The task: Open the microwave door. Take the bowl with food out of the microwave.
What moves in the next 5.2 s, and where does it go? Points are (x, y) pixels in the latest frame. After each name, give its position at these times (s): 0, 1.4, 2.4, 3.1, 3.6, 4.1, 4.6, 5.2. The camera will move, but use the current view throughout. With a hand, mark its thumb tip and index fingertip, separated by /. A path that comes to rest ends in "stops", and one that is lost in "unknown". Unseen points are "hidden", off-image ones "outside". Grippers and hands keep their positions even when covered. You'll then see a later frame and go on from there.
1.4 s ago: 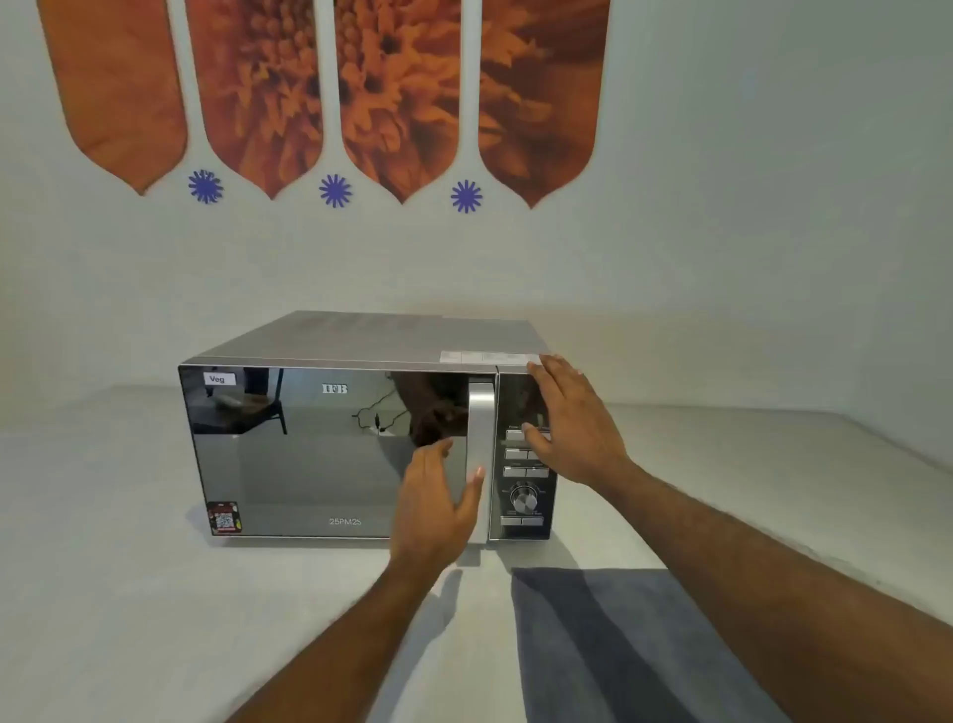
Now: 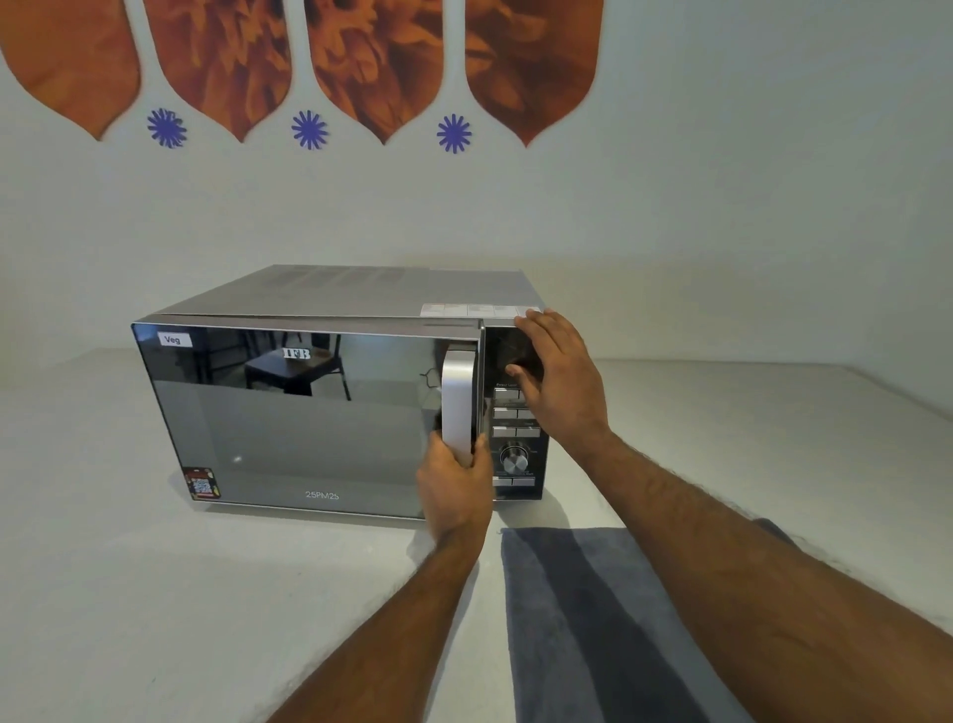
silver microwave door with handle: (313, 417) (170, 541) (62, 559) (60, 547) stops
glass bowl of orange food: hidden (361, 398) (361, 398) (361, 398) (361, 398) (366, 396) (363, 394) (366, 426)
left hand: (489, 432)/(457, 433) outside outside (353, 506)/(327, 484) (351, 420)/(330, 412) (333, 375)/(334, 390) (334, 386)/(345, 386) (326, 429)/(322, 415)
right hand: (509, 369)/(524, 318) (513, 374)/(525, 317) (506, 376)/(524, 317) (382, 500)/(391, 445) (374, 437)/(390, 413) (379, 383)/(408, 375) (375, 381)/(387, 373) (395, 394)/(381, 396)

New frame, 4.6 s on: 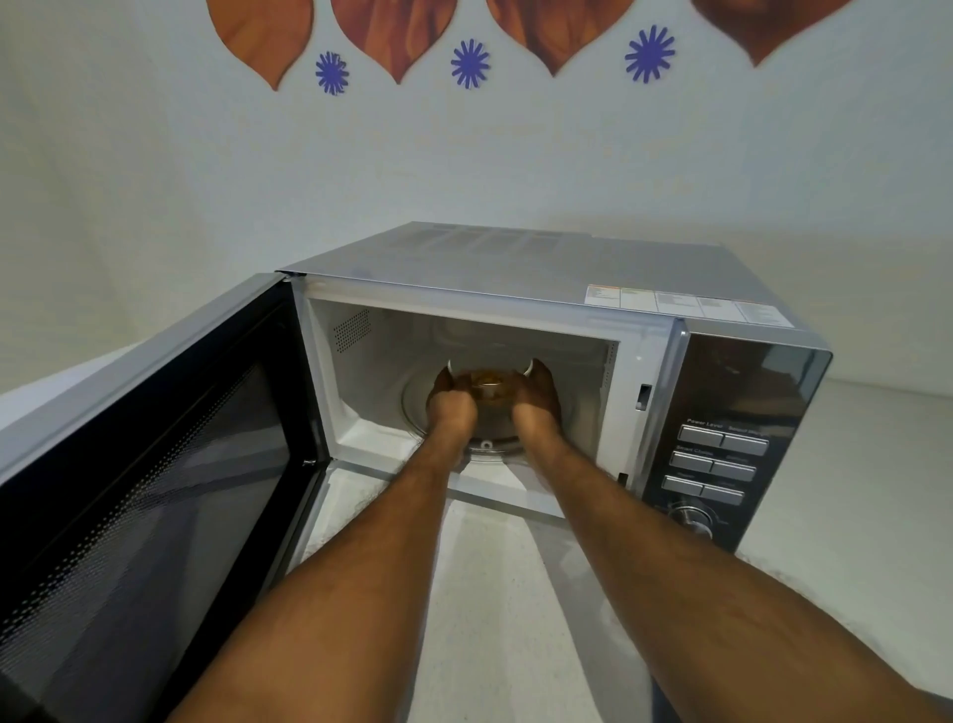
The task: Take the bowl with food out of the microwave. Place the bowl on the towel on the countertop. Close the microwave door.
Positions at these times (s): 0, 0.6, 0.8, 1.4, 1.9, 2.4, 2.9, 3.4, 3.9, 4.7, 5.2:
silver microwave door with handle: (164, 504) (164, 504) (164, 504) (164, 504) (164, 504) (164, 504) (164, 504) (164, 504) (205, 527) (373, 478) (419, 439)
glass bowl of orange food: (490, 385) (490, 433) (494, 477) (667, 676) outside outside stops
left hand: (459, 372)/(471, 371) (443, 430)/(441, 409) (447, 483)/(443, 441) (612, 646)/(607, 589) outside outside/(809, 682) outside/(617, 639) outside outside outside/(372, 603) (592, 533)/(600, 433)
right hand: (506, 372)/(521, 363) (531, 399)/(512, 397) (546, 445)/(516, 437) (756, 669)/(689, 630) outside outside outside outside outside outside (550, 594)/(567, 546)

